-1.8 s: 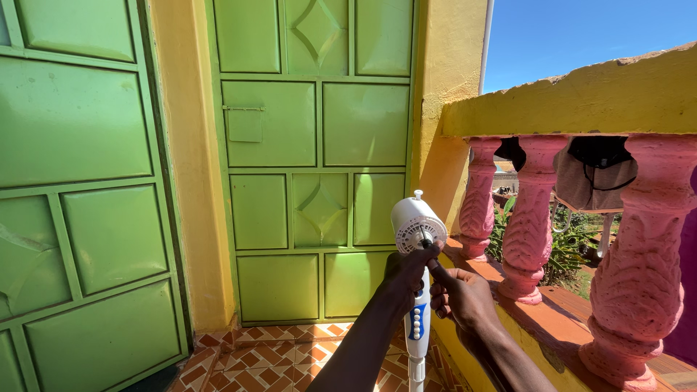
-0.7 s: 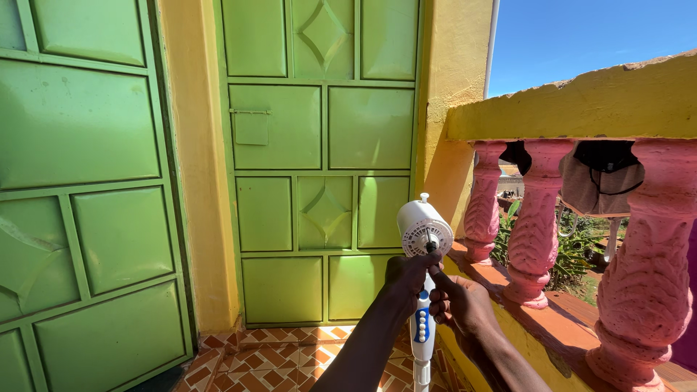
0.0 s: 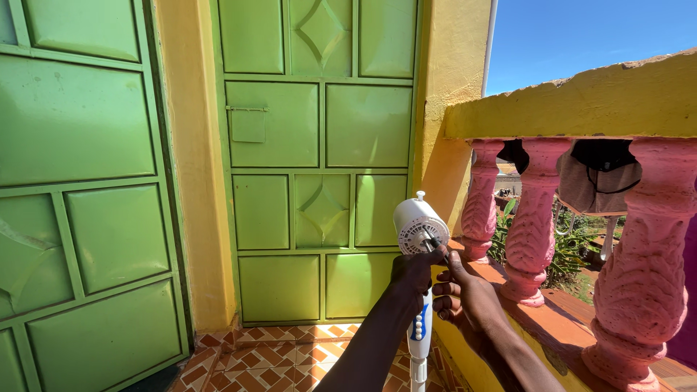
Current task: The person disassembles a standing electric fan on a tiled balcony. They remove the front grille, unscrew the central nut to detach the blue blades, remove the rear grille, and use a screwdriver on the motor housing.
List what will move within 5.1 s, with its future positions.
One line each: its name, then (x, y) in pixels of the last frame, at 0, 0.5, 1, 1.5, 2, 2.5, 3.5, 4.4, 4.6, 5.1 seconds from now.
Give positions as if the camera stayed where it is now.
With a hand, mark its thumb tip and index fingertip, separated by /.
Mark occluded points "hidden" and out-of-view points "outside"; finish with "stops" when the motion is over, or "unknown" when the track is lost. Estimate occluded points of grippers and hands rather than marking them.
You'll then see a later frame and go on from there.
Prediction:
left hand: (442, 245)/(440, 263) (441, 247)/(444, 262) (437, 246)/(441, 266) (434, 248)/(436, 264) (433, 246)/(439, 264) (436, 246)/(436, 264) (401, 219)/(404, 236) (440, 214)/(423, 203) stops
right hand: (456, 259)/(442, 280) (455, 258)/(441, 284) (456, 258)/(439, 274) (448, 255)/(437, 275) (452, 257)/(437, 277) (446, 255)/(435, 281) (450, 252)/(437, 270) (443, 260)/(454, 258) (462, 248)/(456, 282) (437, 252)/(444, 249)

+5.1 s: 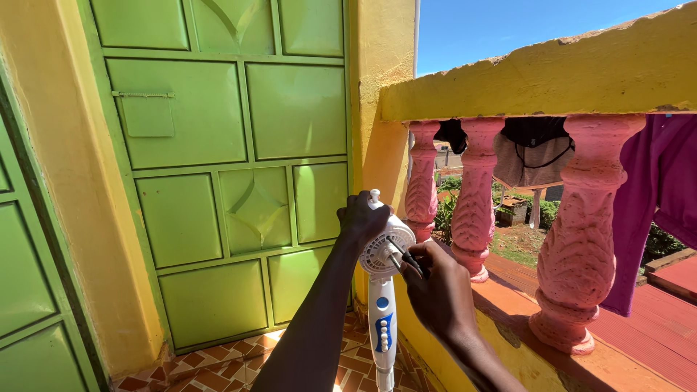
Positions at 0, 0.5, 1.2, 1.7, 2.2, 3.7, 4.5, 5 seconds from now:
black-handled screwdriver: (407, 257) (395, 251) (413, 266) (407, 266) (407, 266) (413, 270) (407, 218) (423, 222)
left hand: (390, 211)/(373, 196) (388, 212)/(370, 197) (387, 213)/(369, 197) (386, 212)/(368, 196) (386, 214)/(369, 197) (355, 251)/(376, 274) (347, 254)/(390, 245) (395, 263)/(403, 254)
right hand: (403, 260)/(409, 254) (399, 272)/(401, 264) (425, 272)/(421, 274) (410, 281)/(413, 269) (407, 278)/(410, 273) (413, 285)/(405, 296) (430, 238)/(419, 212) (412, 227)/(405, 243)

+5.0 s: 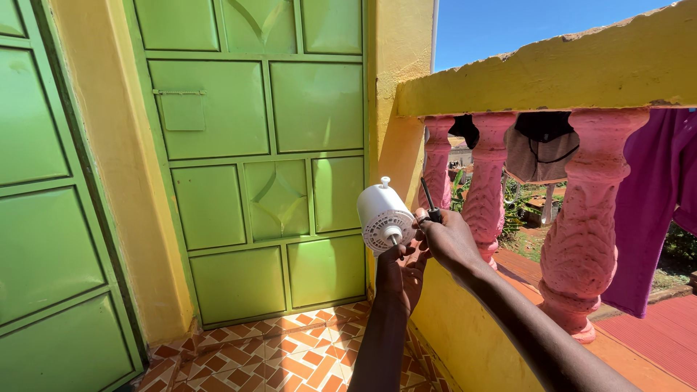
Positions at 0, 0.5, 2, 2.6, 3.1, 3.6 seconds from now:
black-handled screwdriver: (431, 208) (403, 184) outside outside outside outside
left hand: (405, 247)/(415, 241) (405, 257)/(408, 264) outside outside outside outside
right hand: (421, 213)/(414, 228) (395, 190)/(400, 201) outside outside outside outside

